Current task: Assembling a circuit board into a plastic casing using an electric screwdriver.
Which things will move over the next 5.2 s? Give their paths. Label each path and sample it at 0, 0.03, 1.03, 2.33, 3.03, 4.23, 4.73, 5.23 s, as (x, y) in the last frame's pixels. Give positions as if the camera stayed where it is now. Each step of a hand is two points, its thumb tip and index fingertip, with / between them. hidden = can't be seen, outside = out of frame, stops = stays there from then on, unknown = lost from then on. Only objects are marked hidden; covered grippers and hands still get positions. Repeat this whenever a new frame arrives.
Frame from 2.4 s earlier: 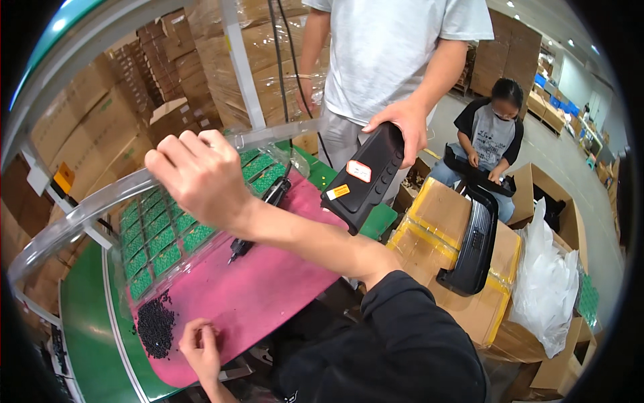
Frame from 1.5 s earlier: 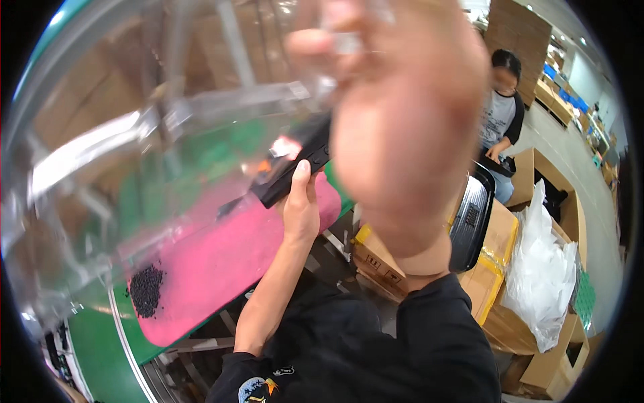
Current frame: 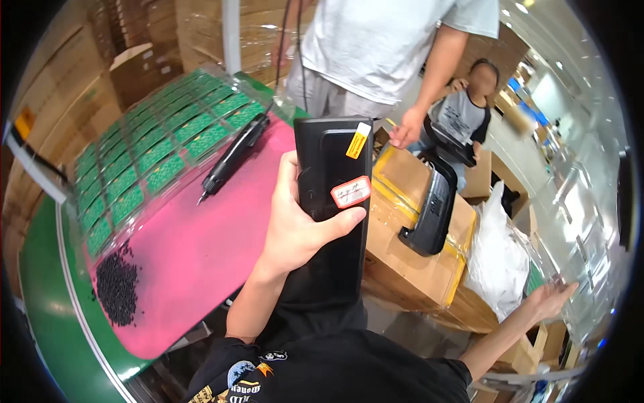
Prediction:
clear plastic tray: (574, 237) (575, 243) (534, 394) hidden hidden (484, 393) (483, 378) (477, 375)
narrow black panel with labels and circuit board: (330, 207) (336, 207) (374, 259) (358, 265) (361, 265) (360, 278) (361, 270) (357, 267)
left hand: (365, 212)/(330, 152) (369, 215)/(335, 154) (390, 252)/(383, 230) (375, 265)/(381, 260) (357, 271)/(357, 265) (348, 264)/(348, 262) stops
right hand: (574, 285)/(570, 277) (574, 291)/(570, 283) (524, 384)/(526, 388) (560, 293)/(566, 296) (488, 336)/(493, 339) (437, 367)/(447, 380) (432, 383)/(446, 374) (428, 377)/(443, 378)

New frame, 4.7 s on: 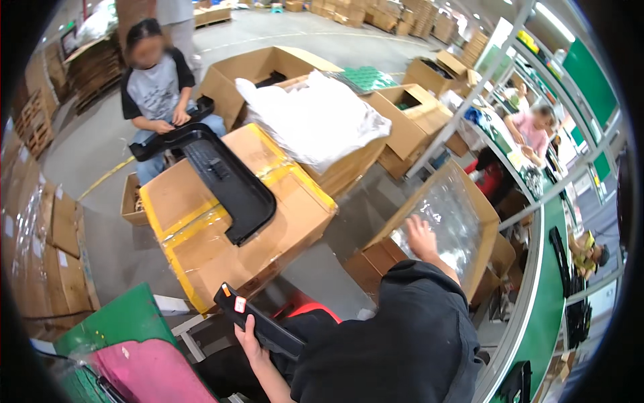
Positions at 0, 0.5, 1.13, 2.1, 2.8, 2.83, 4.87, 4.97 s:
clear plastic tray: (443, 220) (430, 222) stops
narrow black panel with labels and circuit board: (260, 324) (260, 322) (242, 337) (236, 341) (210, 323) (209, 322) (242, 317) (248, 305)
left hand: (250, 315)/(245, 308) (252, 315)/(244, 307) (223, 328)/(234, 314) (226, 336)/(239, 314) (206, 309)/(222, 279) (205, 309)/(221, 277) (296, 375)/(280, 364) (301, 373)/(276, 360)
right hand: (410, 236)/(407, 220) (401, 238)/(409, 221) (401, 241)/(414, 233) unknown

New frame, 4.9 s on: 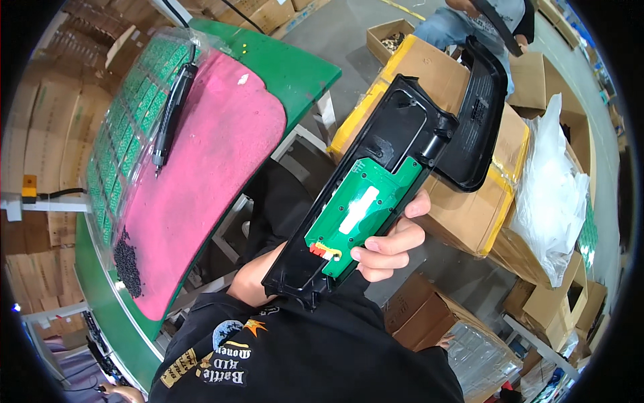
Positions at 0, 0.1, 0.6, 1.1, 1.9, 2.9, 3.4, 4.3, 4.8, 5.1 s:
narrow black panel with labels and circuit board: (362, 194) (379, 198) (370, 201) (351, 186) (329, 190) (307, 212) (317, 201) hidden hidden hidden
left hand: (303, 271)/(313, 250) (308, 275)/(318, 245) (320, 271)/(329, 242) (283, 274)/(298, 254) (257, 238)/(275, 234) (308, 191)/(335, 204) (307, 199)/(329, 210) (251, 203)/(279, 204) (282, 198)/(297, 197) (301, 199)/(312, 199)
right hand: (368, 275)/(363, 256) (374, 277)/(370, 258) (368, 275)/(364, 255) (350, 255)/(344, 239) (339, 264)/(333, 246) (449, 306)/(453, 306) (498, 272)/(511, 271) unknown

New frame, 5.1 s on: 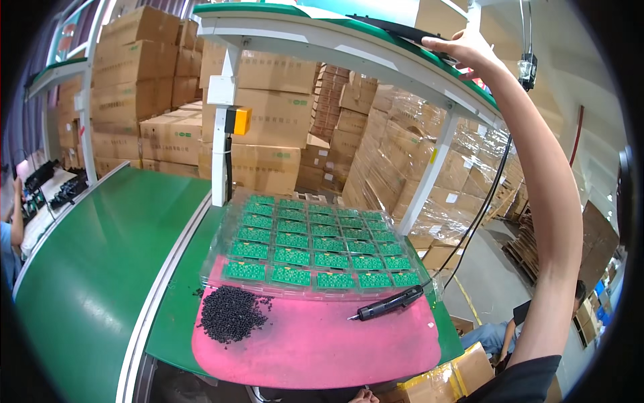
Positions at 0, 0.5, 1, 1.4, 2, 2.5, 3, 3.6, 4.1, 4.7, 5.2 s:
large curved black plastic casing: (495, 391) (495, 391) (495, 391) (495, 391) (498, 392) (424, 342) (348, 362) (338, 364) stops
small green circuit board: (334, 281) (334, 281) (334, 281) (334, 281) (334, 281) (334, 281) (334, 281) (334, 281) (369, 293) (372, 346) (364, 353)
left hand: (362, 397)/(368, 401) (366, 398)/(372, 397) (366, 400)/(371, 399) outside outside (336, 309)/(335, 296) (315, 332)/(307, 322) (308, 327)/(299, 317) (348, 330)/(345, 292) (353, 355)/(360, 332) (348, 357)/(355, 335)
right hand: (423, 42)/(450, 47) (424, 37)/(451, 30) (469, 160)/(488, 134) (479, 381)/(499, 374) (481, 391)/(483, 394) (486, 380)/(486, 377) (376, 302)/(381, 296) (336, 284)/(330, 264) (368, 295)/(374, 258) (396, 350)/(398, 329) (391, 353)/(391, 333)

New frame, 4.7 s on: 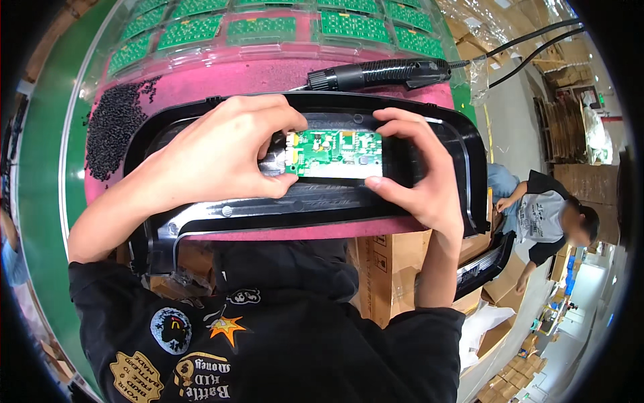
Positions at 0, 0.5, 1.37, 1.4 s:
small green circuit board: (335, 154) (325, 160) (349, 153) (349, 153)
left hand: (282, 175)/(302, 125) (278, 175)/(295, 130) (148, 102)/(145, 79) (149, 102)/(146, 79)
right hand: (373, 179)/(386, 134) (367, 177)/(373, 137) (447, 94)/(456, 64) (444, 88)/(452, 59)

